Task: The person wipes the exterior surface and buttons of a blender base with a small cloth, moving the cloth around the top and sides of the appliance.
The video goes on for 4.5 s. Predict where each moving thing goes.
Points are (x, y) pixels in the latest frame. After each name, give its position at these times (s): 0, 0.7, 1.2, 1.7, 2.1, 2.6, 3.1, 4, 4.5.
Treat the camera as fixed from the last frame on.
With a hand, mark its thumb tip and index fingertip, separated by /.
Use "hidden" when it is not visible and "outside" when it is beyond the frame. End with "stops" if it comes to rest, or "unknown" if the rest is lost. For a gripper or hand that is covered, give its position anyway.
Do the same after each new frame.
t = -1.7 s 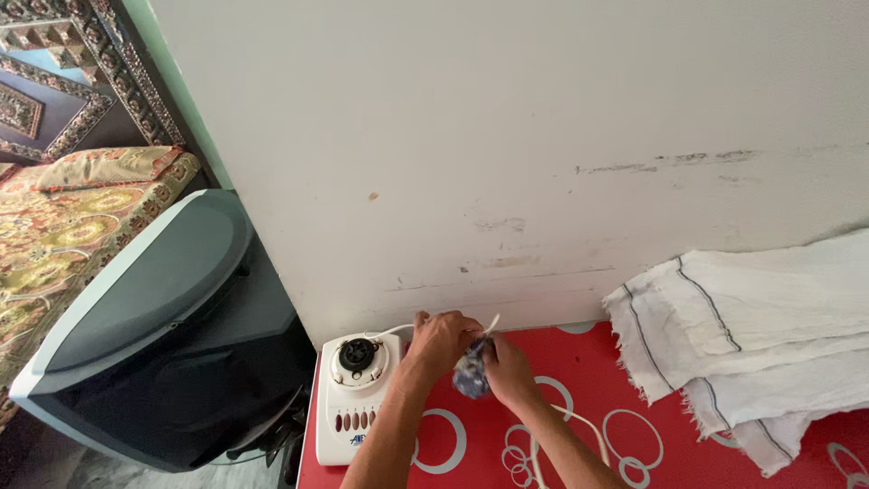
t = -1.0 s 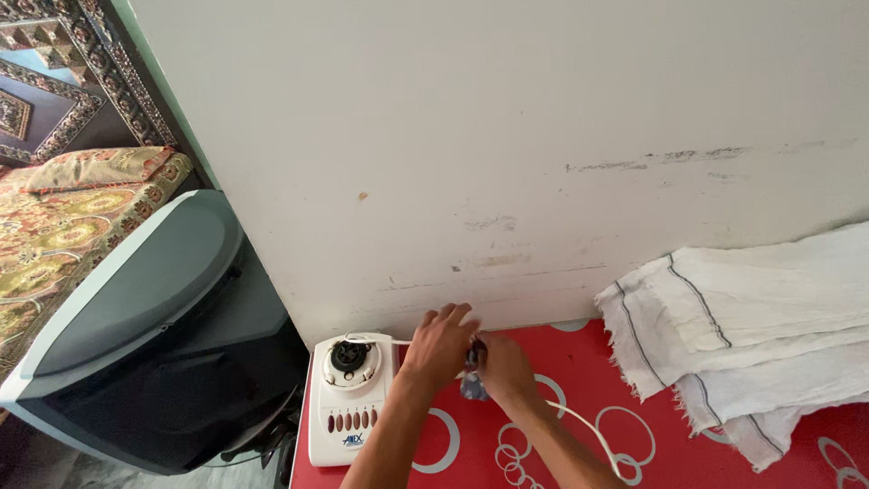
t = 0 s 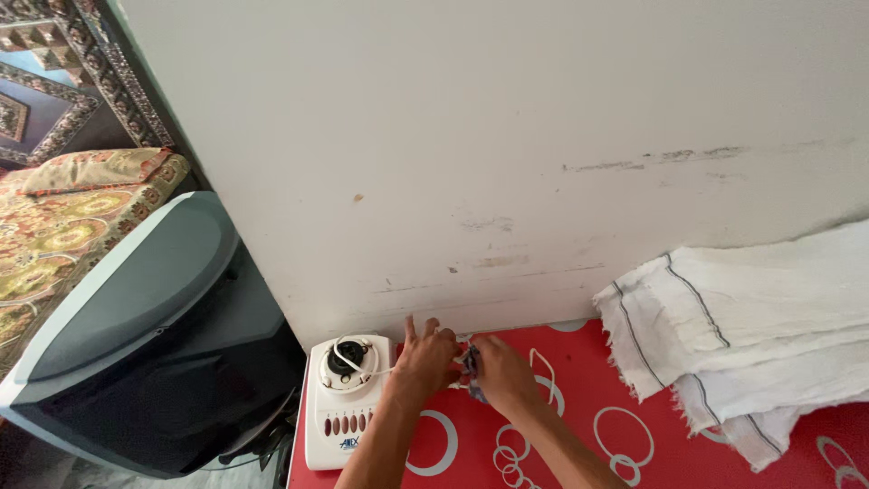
small blue patterned cloth: (472, 371) (488, 381) (499, 388) (483, 376) (516, 389) (504, 381) (518, 386) (498, 372) (520, 382)
white power cord with plug: (460, 352) (469, 346) (467, 346) (470, 344) (479, 343) (490, 347) (487, 338) stops
left hand: (456, 376)/(460, 353) (440, 351)/(454, 348) (424, 338)/(430, 337) (474, 346)/(474, 347) (436, 332)/(442, 332) (479, 349)/(486, 345) (454, 321)/(457, 318) (470, 336)/(484, 331) (443, 321)/(449, 322)
right hand: (476, 358)/(475, 352) (494, 360)/(495, 362) (501, 363)/(502, 367) (489, 355)/(485, 349) (520, 367)/(518, 359) (508, 361)/(510, 361) (525, 366)/(527, 364) (506, 357)/(501, 344) (533, 367)/(530, 351)

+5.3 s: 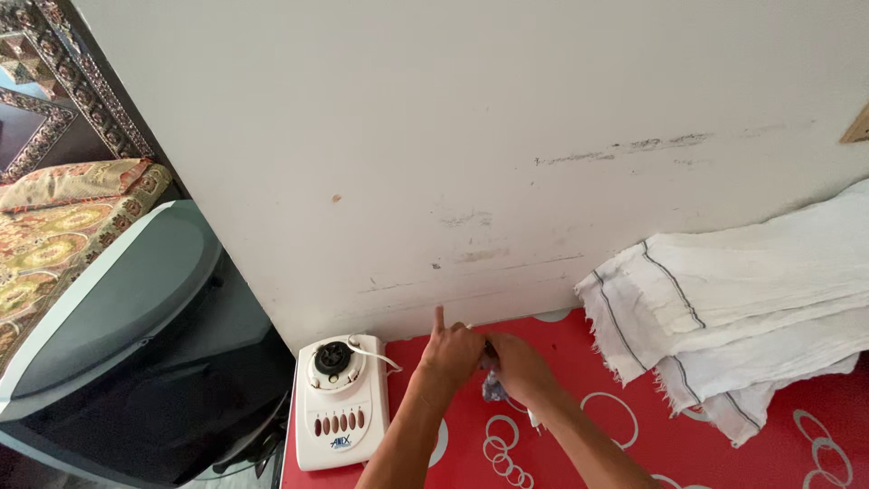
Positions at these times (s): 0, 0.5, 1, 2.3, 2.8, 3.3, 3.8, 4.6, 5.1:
small blue patterned cloth: (492, 374) (512, 396) (497, 398) (482, 342) (468, 347) (456, 347) (434, 326) (383, 334) (423, 328)
white power cord with plug: (391, 363) (483, 363) (469, 362) (463, 359) (447, 363) (453, 388) (454, 409) (404, 383) (417, 379)
left hand: (471, 356)/(468, 353) (459, 356)/(454, 359) (438, 358)/(441, 353) (449, 358)/(462, 350) (418, 346)/(433, 338) (390, 349)/(394, 307) (423, 360)/(430, 342) (359, 342)/(356, 321) (391, 334)/(395, 307)
right hand: (490, 358)/(486, 356) (517, 384)/(510, 365) (509, 393)/(502, 378) (479, 344)/(487, 365) (473, 352)/(471, 353) (458, 358)/(454, 350) (440, 336)/(443, 330) (376, 347)/(386, 329) (431, 338)/(429, 325)

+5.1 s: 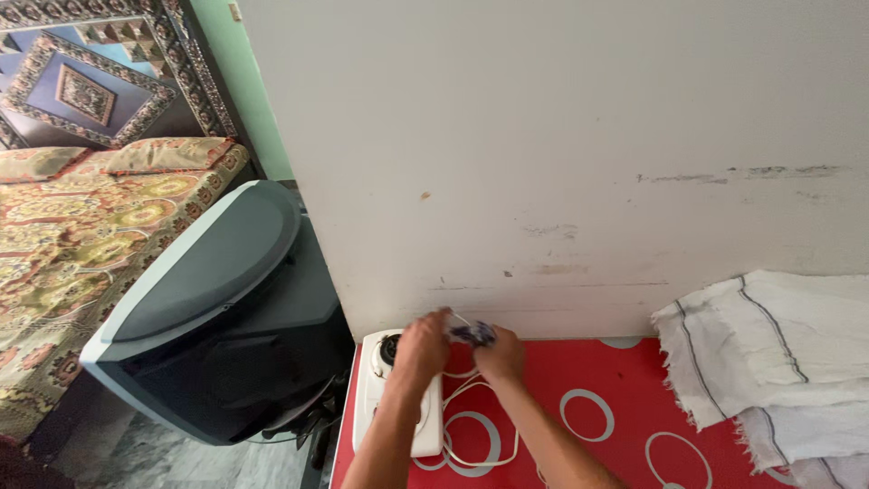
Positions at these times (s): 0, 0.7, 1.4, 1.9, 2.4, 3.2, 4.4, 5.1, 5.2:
small blue patterned cloth: (471, 333) (466, 319) (402, 322) (404, 324) (428, 323) (413, 330) (353, 383) (356, 404) (355, 401)
left hand: (441, 335)/(447, 309) (440, 342)/(446, 330) (408, 377)/(386, 315) (379, 390)/(386, 325) (376, 392)/(385, 325) (374, 391)/(383, 325) (378, 388)/(370, 323) (364, 409)/(369, 326) (368, 405)/(368, 326)
right hand: (480, 344)/(477, 331) (462, 316)/(468, 332) (405, 323)/(405, 316) (413, 328)/(411, 320) (420, 331)/(433, 330) (419, 337)/(425, 330) (369, 392)/(356, 377) (378, 404)/(362, 392) (366, 400)/(357, 392)

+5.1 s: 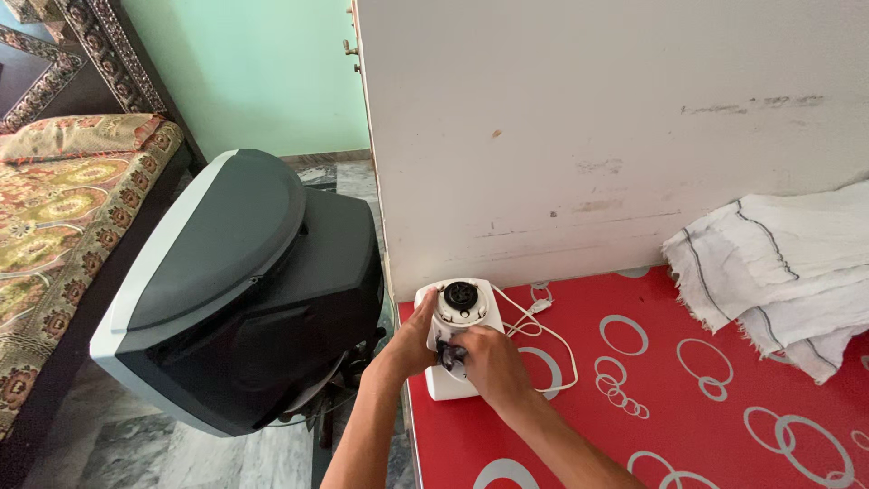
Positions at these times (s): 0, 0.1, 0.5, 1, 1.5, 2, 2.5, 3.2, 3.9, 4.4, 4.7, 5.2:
small blue patterned cloth: (449, 355) (447, 352) (450, 356) (472, 341) (490, 325) (494, 376) (497, 348) (492, 395) (484, 383) (482, 397) (477, 392) (458, 380)
left hand: (440, 364)/(430, 286) (444, 360)/(432, 285) (443, 364)/(435, 288) (440, 362)/(428, 288) (448, 377)/(428, 291) (454, 382)/(427, 291) (447, 379)/(434, 310) (452, 396)/(431, 313) (450, 391)/(433, 318) (448, 396)/(434, 320) (449, 395)/(438, 320) (442, 400)/(434, 325)
right hand: (471, 350)/(452, 342) (458, 349)/(447, 343) (466, 347)/(453, 344) (495, 345)/(486, 324) (507, 326)/(498, 313) (523, 386)/(506, 370) (512, 347)/(505, 342) (499, 393)/(495, 381) (493, 378)/(484, 371) (480, 401)/(477, 391) (475, 388)/(477, 376) (460, 377)/(462, 367)

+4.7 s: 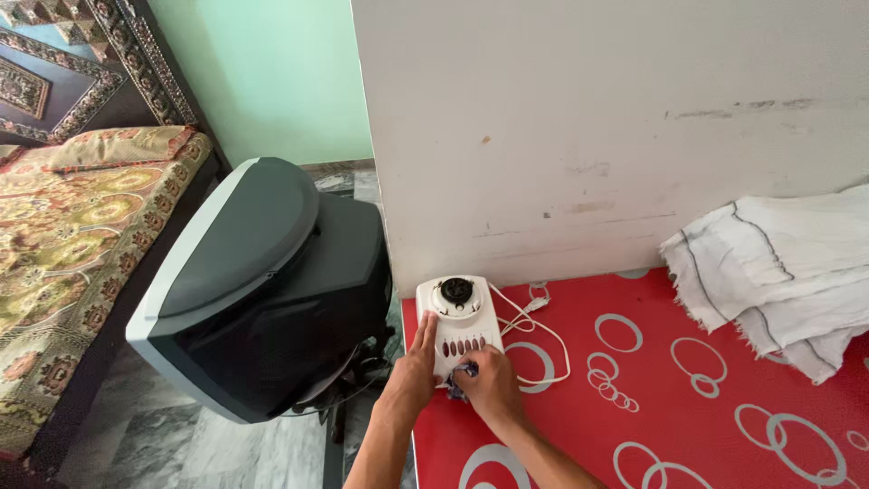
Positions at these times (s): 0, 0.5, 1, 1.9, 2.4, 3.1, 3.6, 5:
small blue patterned cloth: (460, 379) (442, 367) (433, 376) (413, 368) (412, 356) (411, 339) (437, 350) hidden
left hand: (436, 383)/(427, 312) (428, 388)/(423, 316) (429, 380)/(419, 346) (424, 383)/(418, 348) (421, 393)/(418, 353) (415, 348)/(412, 358) (427, 325)/(412, 298) (414, 331)/(417, 308)
right hand: (459, 375)/(461, 365) (444, 364)/(446, 355) (434, 373)/(433, 366) (426, 364)/(418, 359) (429, 396)/(429, 397) (424, 332)/(422, 326) (439, 357)/(439, 337) (423, 325)/(421, 316)

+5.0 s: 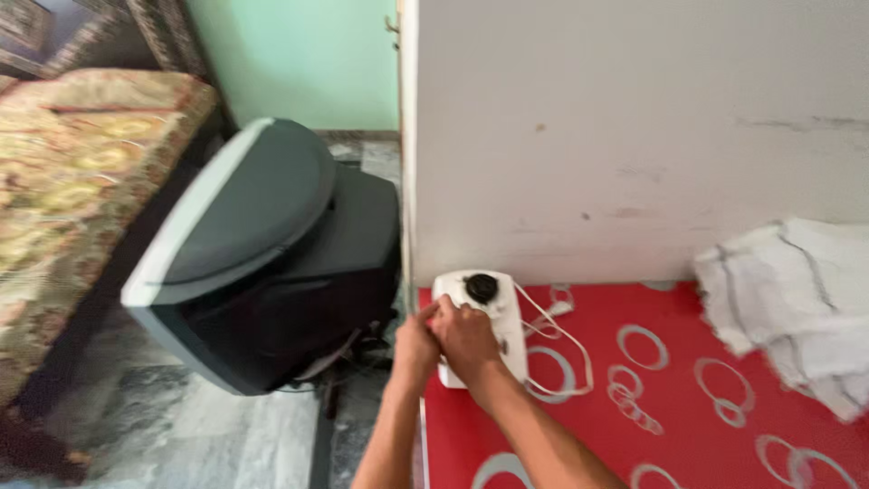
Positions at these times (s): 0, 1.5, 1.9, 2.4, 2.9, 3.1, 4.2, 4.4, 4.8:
small blue patterned cloth: hidden (454, 329) (480, 325) (485, 335) (496, 325) (493, 324) (501, 317) (507, 307) (505, 275)
left hand: (435, 324)/(439, 300) (454, 325)/(441, 280) (479, 329)/(454, 280) (481, 341)/(457, 281) (479, 334)/(461, 282) (480, 343)/(458, 279) (485, 347)/(455, 286) (486, 346)/(456, 284) (484, 338)/(458, 280)
right hand: (447, 319)/(445, 309) (474, 356)/(469, 338) (497, 353)/(493, 332) (497, 343)/(502, 332) (512, 323)/(514, 323) (510, 311)/(513, 304) (515, 318)/(507, 306) (516, 307)/(511, 295) (514, 274)/(505, 269)

